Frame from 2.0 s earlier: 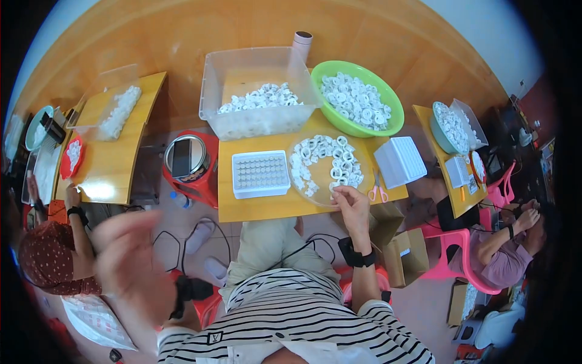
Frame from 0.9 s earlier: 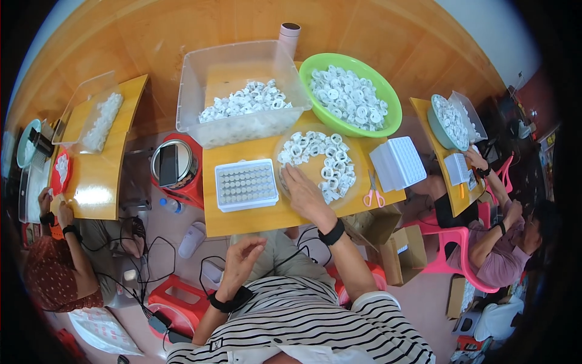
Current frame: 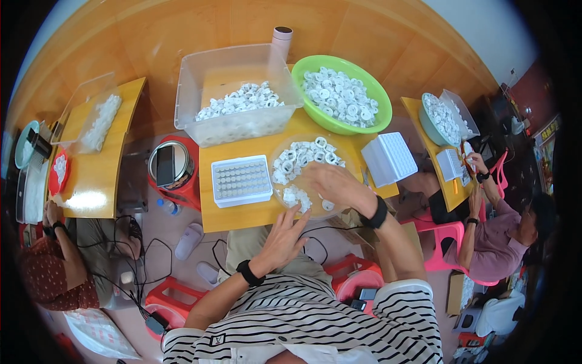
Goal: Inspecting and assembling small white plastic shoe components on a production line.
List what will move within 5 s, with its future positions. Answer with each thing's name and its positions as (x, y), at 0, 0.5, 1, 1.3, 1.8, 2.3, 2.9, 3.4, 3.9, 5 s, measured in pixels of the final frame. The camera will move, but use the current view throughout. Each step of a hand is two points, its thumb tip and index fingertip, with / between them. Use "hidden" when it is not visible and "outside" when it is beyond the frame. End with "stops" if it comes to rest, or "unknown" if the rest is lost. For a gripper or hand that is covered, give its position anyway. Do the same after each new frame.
right hand: (314, 187)/(305, 175) (306, 171)/(303, 164) (301, 172)/(292, 166) (316, 178)/(312, 176) (296, 170)/(291, 159) (304, 169)/(297, 166) (317, 166)/(312, 159) (311, 186)/(306, 180) (324, 178)/(321, 174) (320, 162)/(319, 158)

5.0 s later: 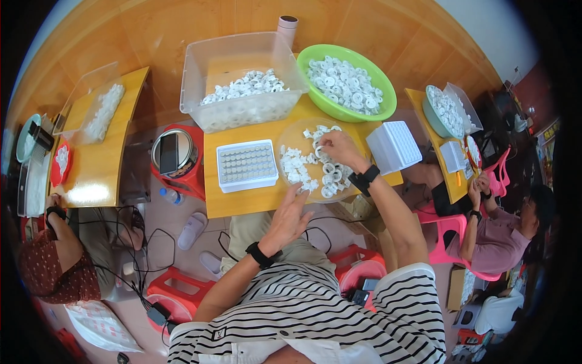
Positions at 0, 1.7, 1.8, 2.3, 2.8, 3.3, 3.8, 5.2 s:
round white plastic housing: (319, 148) (251, 215) (251, 214) (252, 212) (255, 216) (256, 215) hidden (254, 216)
silver button battery: hidden (276, 170) (276, 172) (257, 202) (254, 215) (256, 216) hidden hidden
silver button battery: hidden hidden hidden hidden hidden hidden (273, 168) (253, 216)
left hand: (309, 213)/(307, 192) (238, 212)/(251, 205) unknown
right hand: (324, 149)/(323, 145) (280, 173)/(282, 170) (279, 174)/(281, 170) (264, 202)/(263, 198) (264, 215)/(261, 211) (267, 205)/(266, 201) (277, 166)/(278, 163) (264, 219)/(257, 211)

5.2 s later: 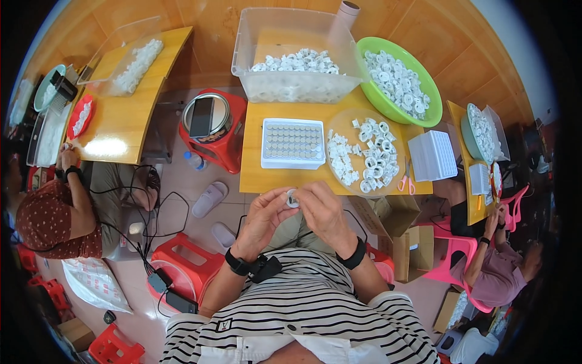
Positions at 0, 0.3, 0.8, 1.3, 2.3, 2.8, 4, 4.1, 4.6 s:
round white plastic housing: (292, 197) (294, 201) (300, 205) (311, 208) (312, 208) (350, 225) (282, 214) (276, 213) (276, 215)
left hand: (283, 195)/(293, 189) (284, 198)/(294, 192) (293, 202)/(303, 197) (304, 205)/(314, 200) (308, 204)/(316, 201) (341, 215)/(354, 214) unknown
right hand: (304, 203)/(299, 193) (309, 209)/(300, 198) (309, 208)/(308, 202) (317, 212)/(317, 207) (314, 208)/(318, 202) (311, 217)/(296, 213) (358, 178)/(357, 173) (358, 178)/(356, 171) (358, 172)/(357, 168)

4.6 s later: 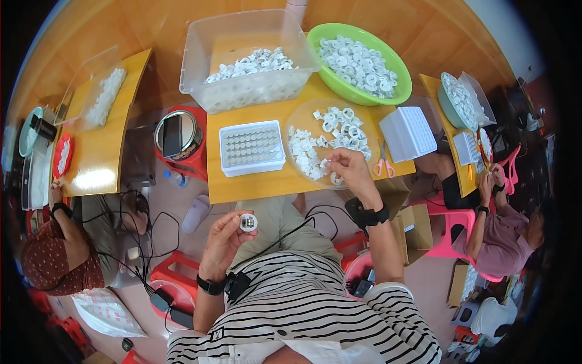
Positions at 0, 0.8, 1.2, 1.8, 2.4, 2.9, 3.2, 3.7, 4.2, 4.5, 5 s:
round white plastic housing: (247, 222) (251, 219) (271, 211) (271, 217) (270, 218) (273, 212) (271, 213) (271, 207) (273, 209) (273, 211) (269, 206)
small white plastic cover: (325, 163) (327, 161) (295, 196) (270, 218) (270, 218) (273, 212) (271, 213) (271, 207) (273, 209) (273, 211) (269, 206)
left hand: (235, 217)/(249, 213) (239, 215)/(253, 211) (258, 208)/(270, 201) (262, 211)/(272, 205) (268, 216)/(276, 208) (272, 211)/(274, 204) (271, 210)/(273, 204) (267, 213)/(270, 197) stops
right hand: (327, 165)/(326, 161) (333, 164)/(330, 157) (301, 198)/(296, 188) (280, 216)/(274, 209) (277, 220)/(270, 212) (279, 214)/(280, 208) (275, 210)/(277, 208) (277, 206)/(278, 200) (277, 214)/(276, 198) (277, 216)/(276, 202) (275, 211)/(276, 202)

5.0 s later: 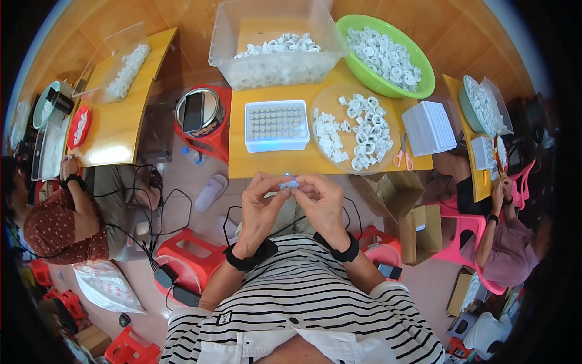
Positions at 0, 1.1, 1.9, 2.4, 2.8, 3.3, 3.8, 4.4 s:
round white plastic housing: (289, 184) (390, 76) hidden hidden hidden hidden hidden hidden
round white plastic housing: hidden hidden (364, 139) (326, 167) (310, 172) (305, 169) (301, 175) (277, 178)
small white plastic cover: (289, 184) (390, 76) hidden hidden hidden hidden hidden hidden
left hand: (286, 193)/(291, 178) (292, 215)/(300, 198) (297, 216)/(302, 206) (307, 171)/(316, 160) (300, 170)/(313, 163) (298, 164)/(314, 162) (288, 170)/(305, 168) (264, 174)/(279, 174)
right hand: (295, 189)/(296, 180) (400, 105)/(397, 99) (367, 138)/(369, 134) (330, 164)/(329, 160) (316, 170)/(319, 166) (314, 304)/(311, 296) (258, 362)/outside (295, 149)/(296, 145)

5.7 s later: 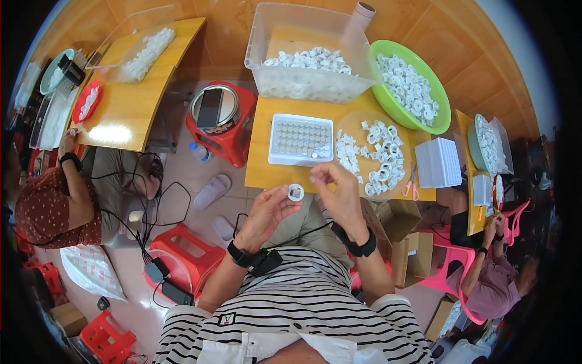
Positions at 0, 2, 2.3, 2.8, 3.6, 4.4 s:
round white plastic housing: (296, 192) (297, 195) (295, 192) (299, 196) (305, 195) (310, 202)
silver button battery: (312, 177) (297, 195) (294, 192) hidden hidden hidden
silver button battery: hidden (316, 155) (301, 189) (300, 196) (305, 195) (310, 202)
left hand: (282, 186)/(296, 187) (286, 192)/(297, 187) (284, 190)/(296, 186) (289, 193)/(299, 189) (298, 191)/(307, 186) (305, 199)/(314, 195)
right hand: (317, 178)/(317, 172) (317, 156)/(320, 154) (308, 190)/(308, 186) (308, 200)/(308, 194) (312, 199)/(313, 193) (314, 202)/(317, 197)

